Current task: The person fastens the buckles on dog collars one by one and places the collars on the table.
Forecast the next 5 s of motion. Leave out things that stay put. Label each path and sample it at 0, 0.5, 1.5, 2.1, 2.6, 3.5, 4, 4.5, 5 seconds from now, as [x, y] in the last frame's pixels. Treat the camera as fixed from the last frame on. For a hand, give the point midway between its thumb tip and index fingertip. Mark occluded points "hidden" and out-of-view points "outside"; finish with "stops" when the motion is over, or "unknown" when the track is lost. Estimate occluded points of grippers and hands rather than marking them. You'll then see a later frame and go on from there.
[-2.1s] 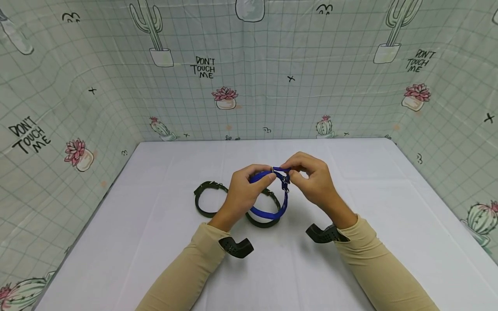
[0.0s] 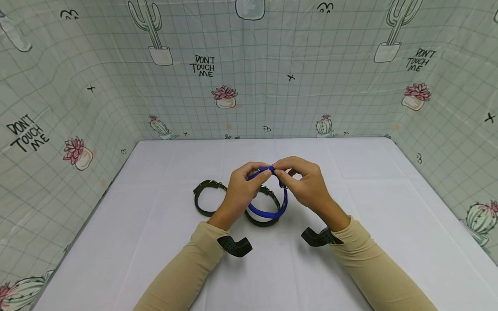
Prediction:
blue dog collar: [267, 193] [267, 194] [264, 185] [272, 183] [284, 185] [303, 193] [311, 200] [314, 202] [315, 205]
left hand: [272, 170] [271, 170] [259, 162] [262, 166] [270, 171] [288, 187] [294, 192] stops
right hand: [277, 171] [274, 173] [277, 182] [287, 178] [298, 178] [312, 183] [318, 187] [319, 191] [320, 193]

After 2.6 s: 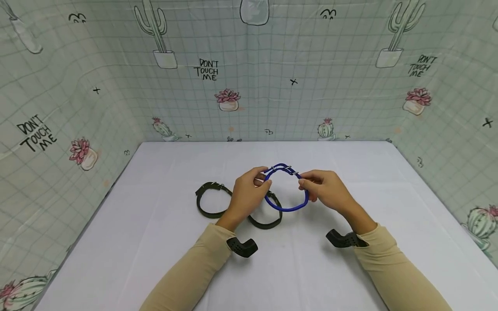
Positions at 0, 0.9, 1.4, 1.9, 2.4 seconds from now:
blue dog collar: [286, 187] [305, 195] [312, 202] [315, 205] [316, 208]
left hand: [272, 174] [289, 189] [295, 194] stops
right hand: [299, 180] [313, 186] [319, 190] [321, 194] [321, 196]

